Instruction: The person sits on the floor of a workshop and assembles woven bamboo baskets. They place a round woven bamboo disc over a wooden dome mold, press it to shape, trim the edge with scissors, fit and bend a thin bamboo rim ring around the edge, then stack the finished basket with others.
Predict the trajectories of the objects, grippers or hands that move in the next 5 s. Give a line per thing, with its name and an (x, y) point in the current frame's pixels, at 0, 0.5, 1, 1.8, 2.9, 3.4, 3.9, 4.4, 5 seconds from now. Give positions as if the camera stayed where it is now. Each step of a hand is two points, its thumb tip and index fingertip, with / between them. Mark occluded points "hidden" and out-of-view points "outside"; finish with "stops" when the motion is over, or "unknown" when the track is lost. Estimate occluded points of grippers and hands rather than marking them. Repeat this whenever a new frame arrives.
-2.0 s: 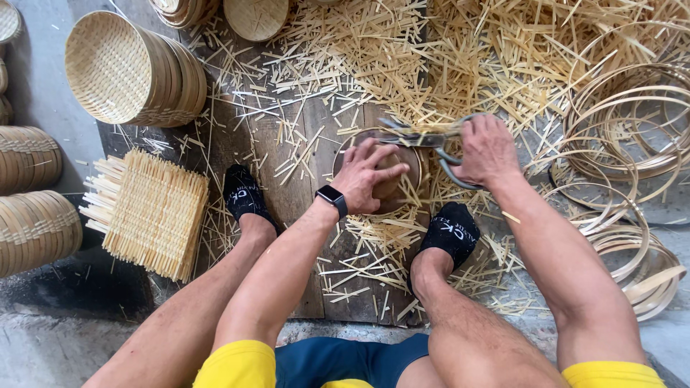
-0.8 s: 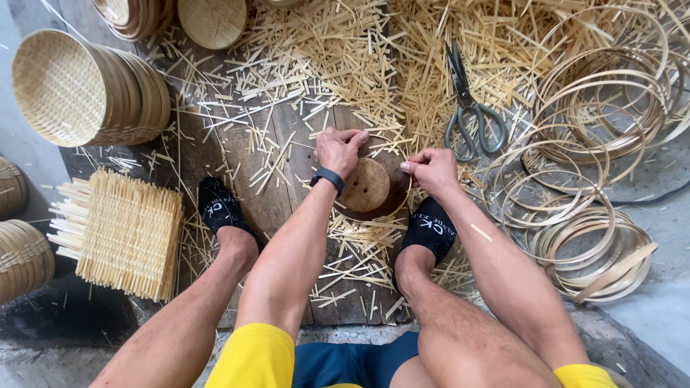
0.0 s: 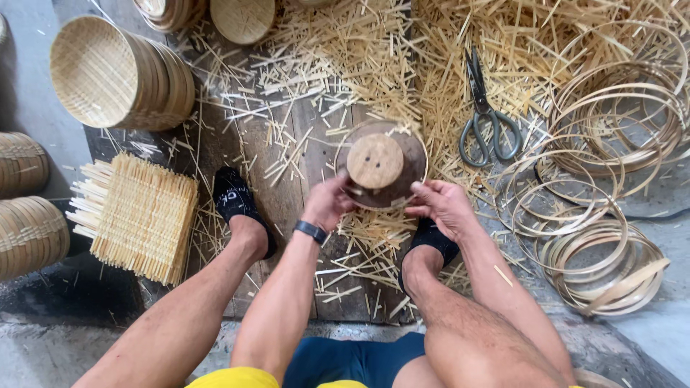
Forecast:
round wooden mold: (381, 165) (377, 156) (398, 180) (436, 172) (434, 165) (377, 142) (366, 142) hidden hidden
shallow woven bamboo basket: (381, 165) (376, 157) (392, 157) (347, 143) (77, 51) (81, 60) stops
woven bamboo mat: (141, 216) (141, 216) (141, 216) (141, 216) (141, 216) (128, 197) (133, 199) (324, 149) (356, 156)
left hand: (346, 177)/(346, 174) (350, 184)/(348, 170) (376, 156)/(380, 148) (329, 189)/(346, 168) (127, 91)/(141, 85) (200, 189)/(147, 160) (156, 203)/(157, 195) (343, 190)/(356, 170) (320, 165)/(312, 158)
right hand: (416, 185)/(414, 187) (414, 178)/(408, 186) (392, 190)/(389, 180) (459, 189)/(444, 166) (456, 180)/(440, 160) (402, 159)/(394, 147) (409, 166)/(401, 167) (432, 139)/(408, 143) (400, 163)/(407, 151)

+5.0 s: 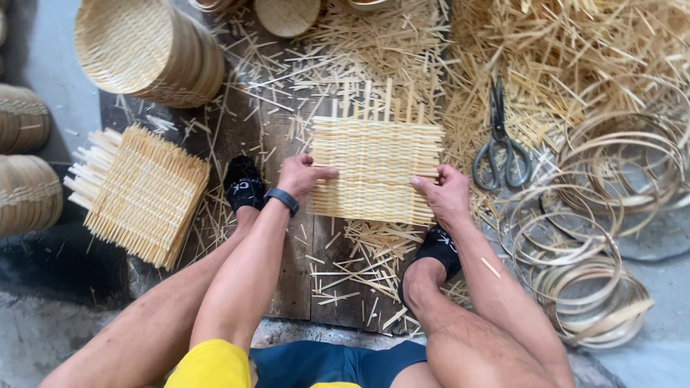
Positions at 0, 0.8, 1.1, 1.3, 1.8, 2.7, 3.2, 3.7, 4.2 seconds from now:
thin bamboo rim ring: hidden (571, 269) (586, 256) (671, 237) (492, 293) (416, 164) (398, 192) (400, 184) (380, 171)
left hand: (334, 171)/(326, 163) (298, 157)/(268, 134) (324, 147)/(297, 118) (353, 152)/(331, 118) (474, 158)/(462, 218) (338, 121)/(356, 132) (351, 129)/(334, 158) (345, 135)/(342, 162) (335, 153)/(332, 145)
right hand: (413, 180)/(421, 170) (609, 263)/(615, 259) (657, 259)/(661, 253) outside (474, 246)/(492, 238) (522, 133)/(480, 144) (476, 140)/(487, 177) (506, 127)/(487, 165) (424, 161)/(428, 149)

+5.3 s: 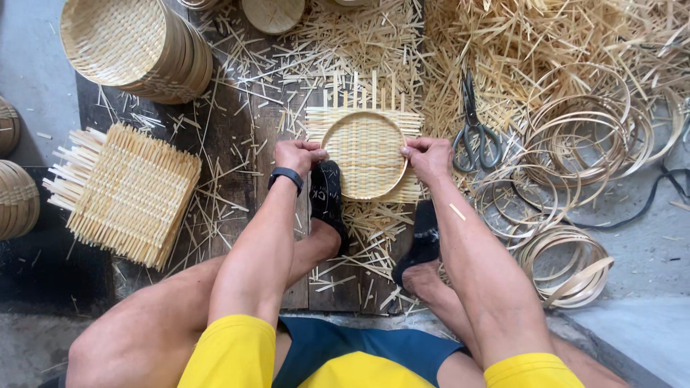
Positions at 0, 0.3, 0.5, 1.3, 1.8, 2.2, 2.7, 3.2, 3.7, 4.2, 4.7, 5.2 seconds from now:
large metal scissors: (472, 123) (472, 123) (472, 123) (472, 123) (472, 123) (472, 123) (472, 123) (467, 140) (446, 187) (448, 178) (435, 167) (428, 155)
left hand: (323, 150)/(319, 147) (324, 152)/(320, 149) (349, 123)/(344, 113) (368, 118)/(366, 117) (365, 120)/(362, 123) (375, 143)/(358, 114) (364, 208)/(379, 197) (385, 188)/(387, 144) (396, 164)/(352, 134) (399, 168)/(354, 138) (400, 170)/(354, 138) (397, 174)/(357, 139)
right hand: (405, 150)/(409, 142) (401, 150)/(406, 143) (359, 193)/(359, 140) (343, 194)/(342, 154) (378, 124)/(374, 130) (484, 102)/(484, 98) (467, 166)/(472, 158) (458, 172)/(462, 170) (434, 207)/(458, 197) (443, 202)/(472, 192) (431, 193)/(458, 183) (441, 171)/(452, 166)

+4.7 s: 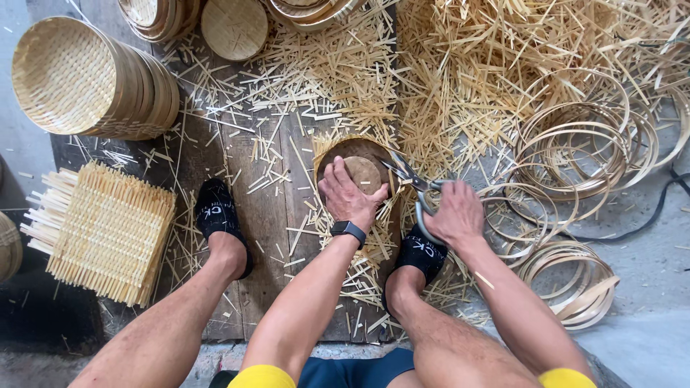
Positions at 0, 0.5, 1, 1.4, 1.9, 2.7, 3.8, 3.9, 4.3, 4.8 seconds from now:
large metal scissors: (420, 184) (413, 170) (422, 169) (421, 170) (424, 171) (418, 170) (408, 162) (416, 165) (424, 161) (450, 140)
round wooden mold: (356, 174) (356, 175) (359, 182) (356, 183) (357, 183) (352, 184) (356, 184) (355, 182) (354, 186) (366, 202)
woven bamboo mat: (356, 174) (356, 175) (359, 181) (356, 183) (357, 183) (352, 184) (356, 184) (355, 182) (354, 186) (366, 199)
thin bamboo rim ring: (356, 174) (356, 175) (359, 181) (356, 183) (357, 183) (352, 184) (356, 184) (355, 182) (354, 186) (366, 199)
left hand: (385, 187)/(334, 158) (383, 192)/(337, 158) (376, 205)/(352, 156) (372, 213)/(357, 158) (371, 215)/(373, 163) (380, 210)/(358, 158) (376, 209)/(361, 160) (368, 214)/(363, 163) (354, 220)/(371, 172) (355, 161)/(345, 157)
right hand: (421, 208)/(449, 196) (431, 183)/(442, 178) (444, 173)/(454, 177) (439, 172)/(450, 175) (436, 179)/(453, 174) (439, 174)/(447, 171) (429, 170)/(442, 168) (435, 172)/(446, 170) (436, 174)/(451, 178) (400, 193)/(407, 184)

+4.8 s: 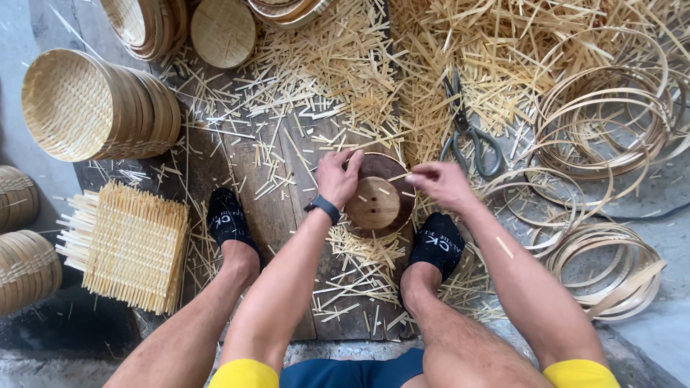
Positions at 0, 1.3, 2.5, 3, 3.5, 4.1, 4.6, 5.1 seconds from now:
round wooden mold: (376, 195) (377, 182) (397, 179) (431, 184) (417, 203) (418, 180) (417, 174) (373, 151)
woven bamboo mat: (376, 192) (375, 183) (380, 164) (322, 162) (317, 136) (44, 74) (53, 77) (54, 94)
thin bamboo rim ring: (376, 192) (375, 183) (380, 164) (322, 162) (317, 136) (44, 74) (53, 77) (54, 94)
woven bamboo mat: (132, 247) (132, 247) (132, 247) (132, 247) (132, 247) (132, 247) (132, 247) (125, 224)
left hand: (361, 154)/(351, 149) (337, 193)/(341, 191) (382, 163)/(381, 152) (279, 123)/(285, 160) (332, 181)/(339, 166) (107, 121)/(111, 99) (117, 117)/(124, 107) (190, 233)/(154, 223)
right hand: (412, 181)/(420, 172) (412, 199)/(409, 198) (378, 187)/(394, 170) (460, 193)/(432, 179) (452, 211)/(423, 194) (427, 198)/(424, 179) (474, 168)/(444, 170) (399, 177)/(395, 185)

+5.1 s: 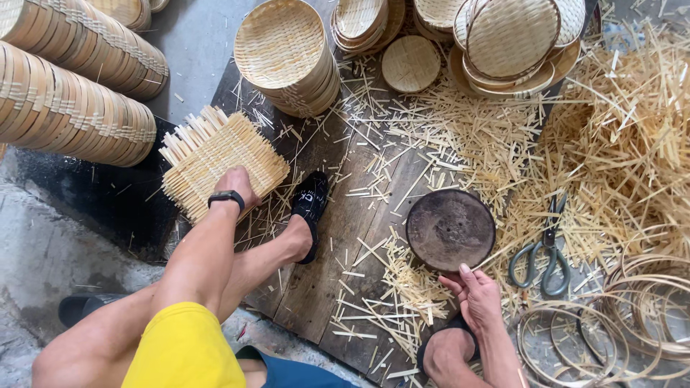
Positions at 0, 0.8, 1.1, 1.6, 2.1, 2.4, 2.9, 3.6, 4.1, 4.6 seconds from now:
woven bamboo mat: (223, 164) (222, 164) (262, 129) (453, 237) (441, 240) (433, 240) (418, 237) (455, 244) stops
thin bamboo rim ring: hidden hidden hidden hidden hidden hidden (660, 342) outside (617, 347) (521, 385)
left hand: (263, 202)/(240, 176) (236, 183)/(239, 178) (262, 148)/(257, 150) (431, 282)/(447, 262) (401, 225)/(395, 214) (396, 228)/(384, 207) (385, 228)/(368, 204) (435, 224)/(428, 196) (573, 306)/(590, 327) (514, 228)/(486, 286)
right hand: (466, 265)/(456, 268) (468, 276)/(458, 274) (480, 276)/(466, 275) (481, 258)/(487, 251) (473, 265)/(480, 261) (465, 269)/(471, 266) (650, 326)/(654, 341) outside outside/(671, 387) (507, 300)/(514, 287)

